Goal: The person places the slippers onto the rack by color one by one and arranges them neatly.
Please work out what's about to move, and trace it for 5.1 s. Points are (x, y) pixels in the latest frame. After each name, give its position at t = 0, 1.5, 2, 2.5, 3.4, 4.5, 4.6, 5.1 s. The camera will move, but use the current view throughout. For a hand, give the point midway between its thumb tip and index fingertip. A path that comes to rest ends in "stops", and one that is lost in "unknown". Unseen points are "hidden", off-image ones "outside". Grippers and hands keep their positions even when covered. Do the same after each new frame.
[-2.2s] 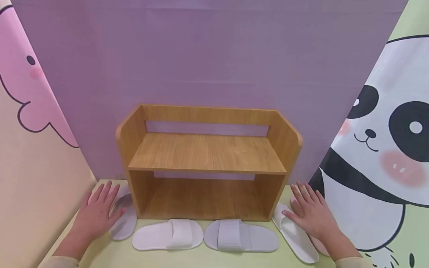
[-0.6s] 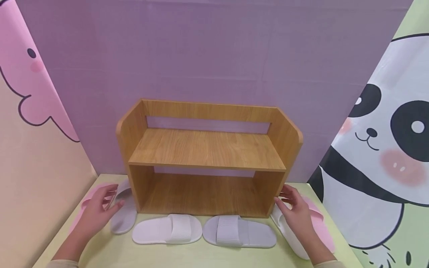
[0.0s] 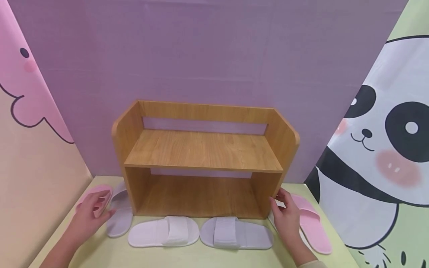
pink slipper: (92, 204) (92, 204) (93, 207) (93, 207) (90, 189) (91, 171) (91, 169) (90, 157)
left hand: (124, 199) (100, 216) (100, 217) (100, 218) (98, 201) (102, 187) (103, 186) (104, 177)

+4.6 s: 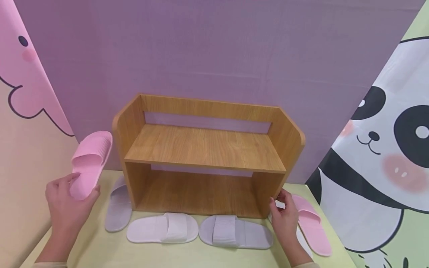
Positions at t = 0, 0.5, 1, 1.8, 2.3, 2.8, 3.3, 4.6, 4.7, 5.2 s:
pink slipper: (90, 164) (89, 152) (86, 144) (93, 134) (115, 133) (141, 131) (151, 128) (153, 139) stops
left hand: (102, 180) (103, 172) (102, 166) (108, 158) (128, 158) (149, 153) (158, 145) (160, 150) stops

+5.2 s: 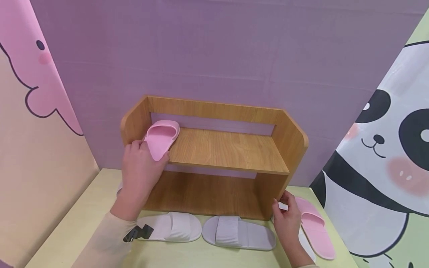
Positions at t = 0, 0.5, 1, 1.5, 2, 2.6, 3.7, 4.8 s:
left hand: (167, 150) (167, 151) (166, 152) (166, 150) (164, 149) (150, 156) (147, 171) (147, 173)

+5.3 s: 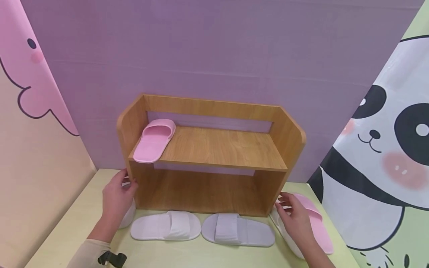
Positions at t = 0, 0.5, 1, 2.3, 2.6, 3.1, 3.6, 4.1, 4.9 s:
pink slipper: (313, 222) (313, 222) (313, 222) (313, 222) (310, 220) (308, 216) (308, 217) (312, 210) (312, 191)
right hand: (283, 196) (305, 205) (319, 215) (318, 224) (318, 225) (317, 227) (319, 226) (320, 218) (317, 204)

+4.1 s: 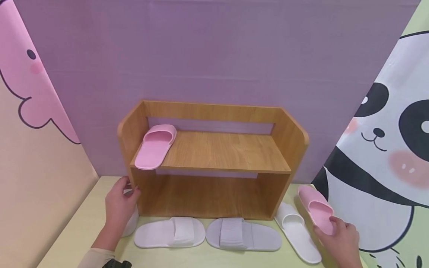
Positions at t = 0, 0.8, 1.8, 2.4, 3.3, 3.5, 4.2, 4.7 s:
pink slipper: (318, 211) (318, 192) (327, 182) (297, 180) (242, 160) (228, 156) (204, 145) (197, 142)
right hand: (327, 220) (323, 206) (326, 198) (302, 196) (255, 175) (243, 171) (217, 153) (209, 148)

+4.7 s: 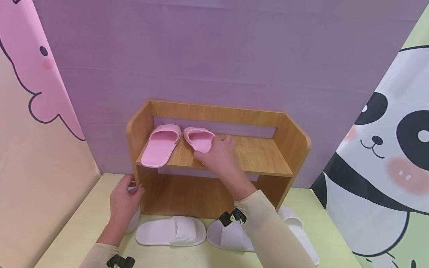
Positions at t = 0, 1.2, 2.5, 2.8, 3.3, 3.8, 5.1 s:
pink slipper: (202, 143) (194, 146) (190, 146) stops
right hand: (213, 149) (199, 163) (196, 160) (196, 159) (206, 162) (228, 182) (260, 219)

